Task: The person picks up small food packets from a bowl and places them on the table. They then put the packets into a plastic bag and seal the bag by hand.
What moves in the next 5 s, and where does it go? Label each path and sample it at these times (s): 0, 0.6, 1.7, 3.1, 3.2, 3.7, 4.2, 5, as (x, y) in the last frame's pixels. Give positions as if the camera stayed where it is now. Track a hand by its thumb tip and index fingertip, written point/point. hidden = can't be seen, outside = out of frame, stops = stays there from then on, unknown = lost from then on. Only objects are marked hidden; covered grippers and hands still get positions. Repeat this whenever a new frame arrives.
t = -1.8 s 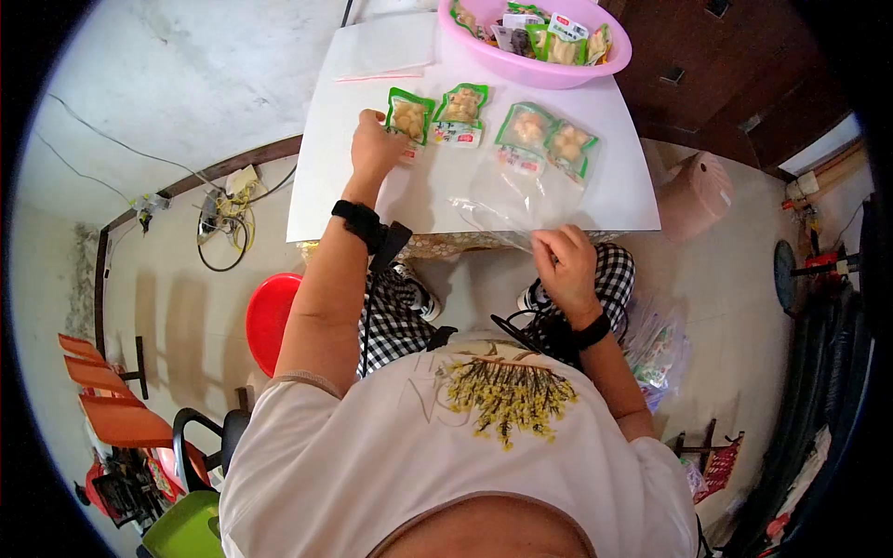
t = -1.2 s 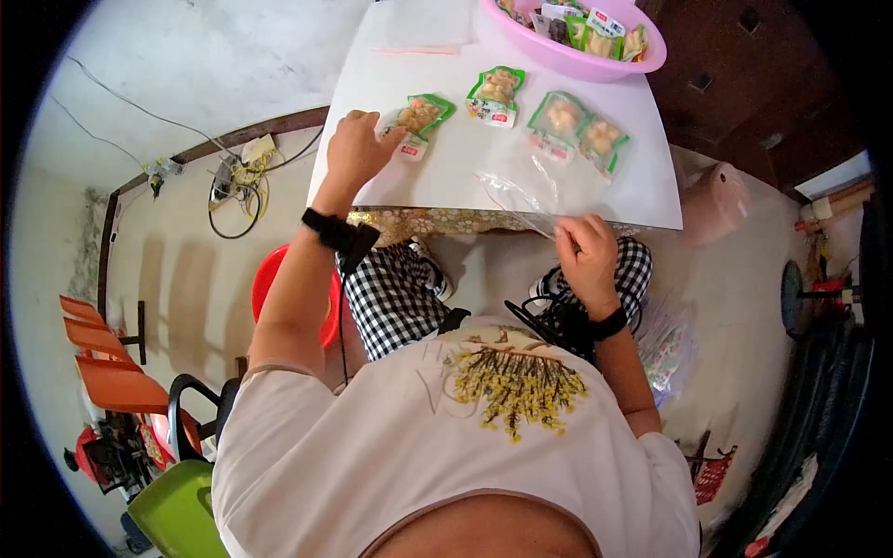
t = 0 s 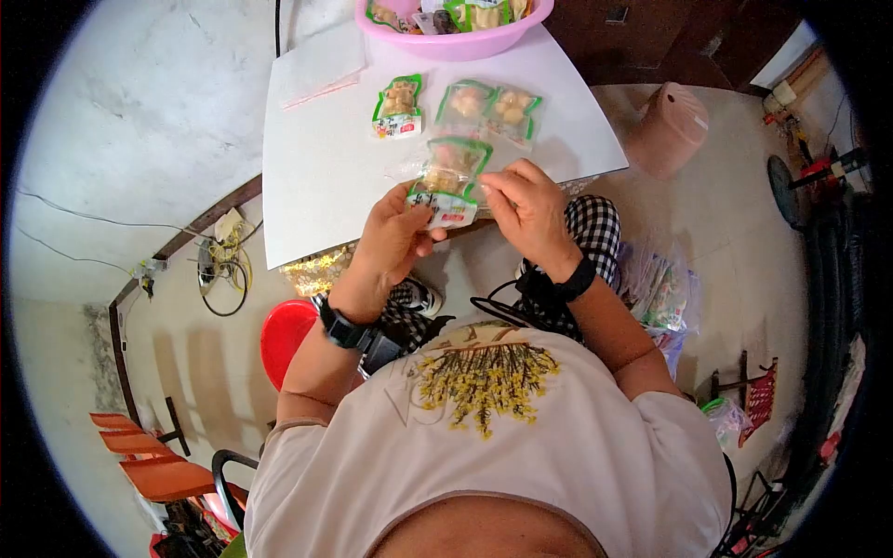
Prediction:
green snack packet: (449, 180) (499, 132) (518, 112) stops
green snack packet: (398, 106) (398, 106) (398, 106) (442, 208) (451, 185) (471, 106) (474, 98) (487, 100)
clear zip plastic bag: (474, 144) (480, 139) (488, 132) (484, 129) (486, 126) (484, 120) (488, 119) (496, 125)
left hand: (429, 207)/(435, 185) (477, 151)/(480, 139) (500, 151)/(503, 138) (411, 223)/(422, 201) (429, 205)/(439, 185) (465, 130)/(469, 109) (470, 136)/(471, 120) (483, 143)/(466, 128)
right hand: (489, 191)/(487, 181) (487, 198)/(485, 188) (515, 195)/(514, 187) (504, 160)/(506, 152) (503, 160)/(503, 153) (488, 178)/(484, 167) (486, 188)/(486, 181) (482, 198)/(484, 192)

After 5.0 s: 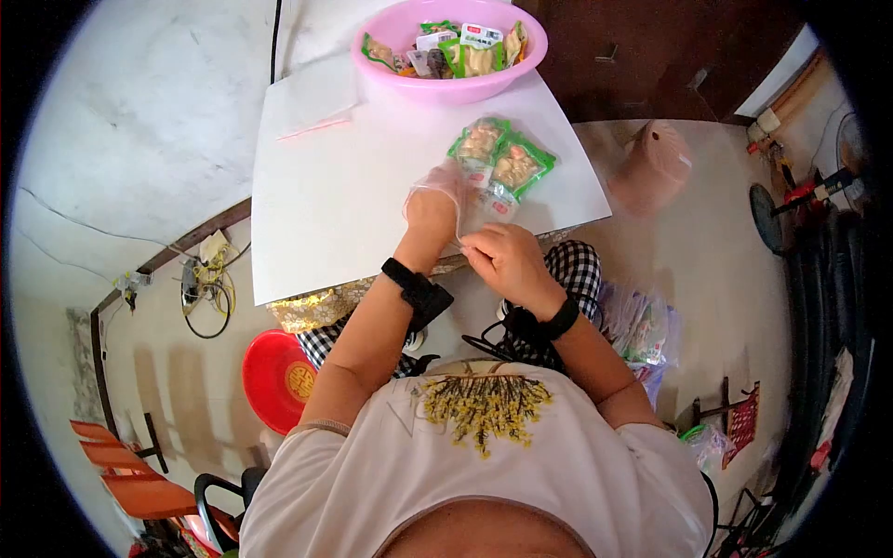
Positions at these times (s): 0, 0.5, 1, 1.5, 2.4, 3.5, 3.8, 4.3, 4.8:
clear zip plastic bag: (486, 179) (470, 198) (470, 190) (437, 170) (381, 195) (378, 189) (374, 185) (362, 194) (367, 195)
left hand: (470, 191)/(454, 175) (417, 259)/(427, 243) (399, 213)/(402, 206) (349, 153)/(345, 145) (293, 164)/(288, 162) (289, 157)/(290, 152) (289, 152)/(295, 163) (301, 147)/(303, 155) (320, 142)/(327, 142)
right hand: (469, 250)/(471, 244) (477, 259)/(484, 243) (490, 254)/(485, 248) (510, 156)/(509, 140) (490, 134)/(487, 122) (469, 124)/(467, 113) (466, 111)/(466, 98) (326, 144)/(338, 131) (343, 142)/(354, 129)

